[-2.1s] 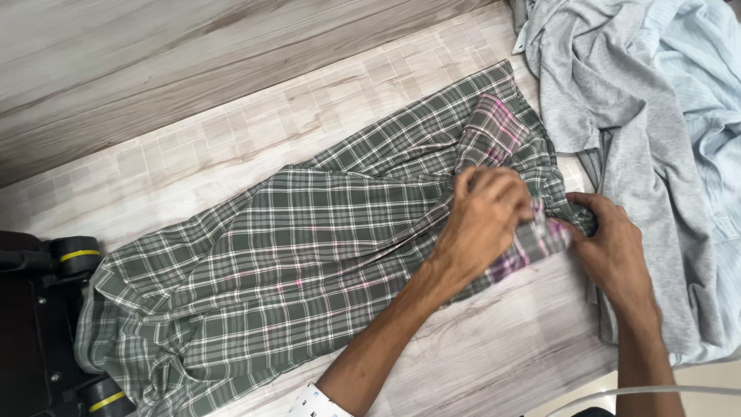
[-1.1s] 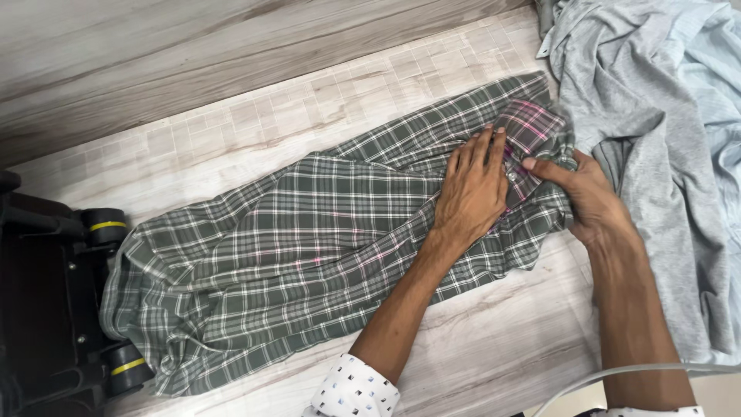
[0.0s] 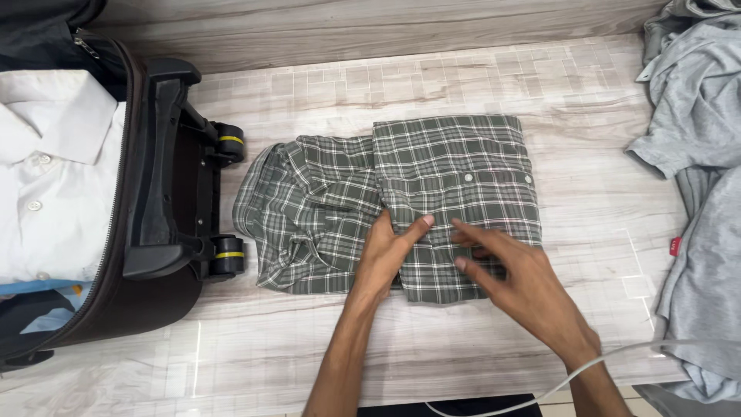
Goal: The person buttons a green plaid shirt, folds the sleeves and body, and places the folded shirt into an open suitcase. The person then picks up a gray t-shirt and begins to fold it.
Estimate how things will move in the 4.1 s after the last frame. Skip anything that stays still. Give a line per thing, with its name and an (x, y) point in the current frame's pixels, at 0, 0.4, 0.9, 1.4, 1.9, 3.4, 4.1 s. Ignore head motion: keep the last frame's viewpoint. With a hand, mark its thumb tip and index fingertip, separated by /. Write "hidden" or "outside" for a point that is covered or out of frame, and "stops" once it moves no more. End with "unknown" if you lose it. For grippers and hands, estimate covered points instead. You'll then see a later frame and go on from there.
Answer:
green plaid shirt: (399, 208) (405, 212) (407, 214) (476, 213) (385, 203) (371, 205) (370, 210)
left hand: (423, 217)/(402, 213) (415, 228)/(391, 203) (402, 228)/(383, 202) (409, 240)/(400, 200) (395, 295)/(385, 279) (404, 287)/(393, 264) (374, 220)/(341, 186)
right hand: (453, 268)/(451, 226) (534, 216)/(548, 202) (527, 228)/(553, 216) (596, 209)/(601, 186) (378, 189)/(397, 147) (359, 244)/(361, 203) (412, 172)/(405, 161)

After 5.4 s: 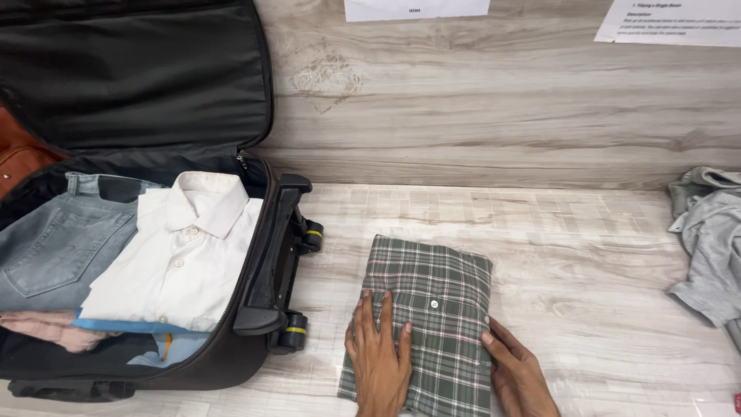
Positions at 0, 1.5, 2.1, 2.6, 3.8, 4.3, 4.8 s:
green plaid shirt: (423, 327) (465, 337) (475, 343) (480, 344) (490, 342) (487, 338) (469, 347)
left hand: (407, 326)/(385, 297) (372, 333)/(373, 321) (369, 357)/(371, 347) (390, 376)/(393, 365) (391, 376)/(392, 367) (389, 374)/(386, 377) (376, 359)/(377, 365)
right hand: (489, 334)/(488, 327) (449, 414)/(435, 369) (399, 380)/(391, 359) (412, 371)/(403, 365) (404, 361)/(401, 350) (400, 349)/(399, 345) (512, 297)/(513, 281)

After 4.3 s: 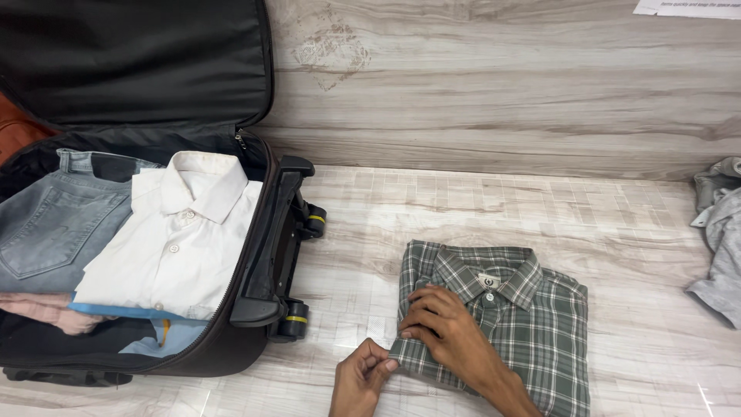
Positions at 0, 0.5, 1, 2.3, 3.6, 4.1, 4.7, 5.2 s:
green plaid shirt: (496, 327) (476, 335) (483, 341) (459, 320) (60, 203) (51, 206) (116, 196) hidden
left hand: (394, 359)/(391, 361) (380, 344)/(382, 350) (433, 288)/(422, 280) (373, 267)/(377, 249) (32, 169)/(31, 172) (47, 183)/(45, 170) (120, 168)/(109, 151) (465, 291)/(454, 256)
right hand: (406, 335)/(405, 331) (523, 285)/(524, 270) (533, 295)/(536, 284) (536, 300)/(540, 287) (163, 180)/(160, 153) (129, 195)/(125, 189) (351, 232)/(336, 221) (614, 326)/(619, 300)

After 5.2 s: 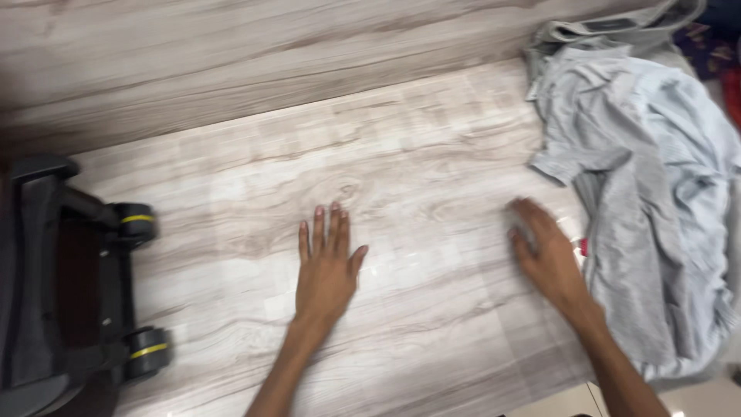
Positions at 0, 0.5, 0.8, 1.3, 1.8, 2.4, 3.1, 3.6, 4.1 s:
gray t-shirt with red bear print: (625, 220) (689, 236) (607, 216) (461, 259) (463, 257) (464, 264) (492, 274) (456, 303) (452, 242)
left hand: (367, 245)/(346, 208) (483, 243)/(468, 209) (450, 217)/(443, 197) (340, 271)/(336, 263) (382, 294)/(372, 274) (347, 280)/(358, 245) (377, 238)/(375, 230) (319, 261)/(313, 244) (213, 174)/(181, 123)
right hand: (518, 231)/(519, 203) (670, 189)/(685, 174) (503, 216)/(503, 192) (452, 337)/(415, 308) (457, 321)/(442, 294) (481, 280)/(467, 276) (517, 280)/(527, 257) (595, 253)/(598, 221) unknown

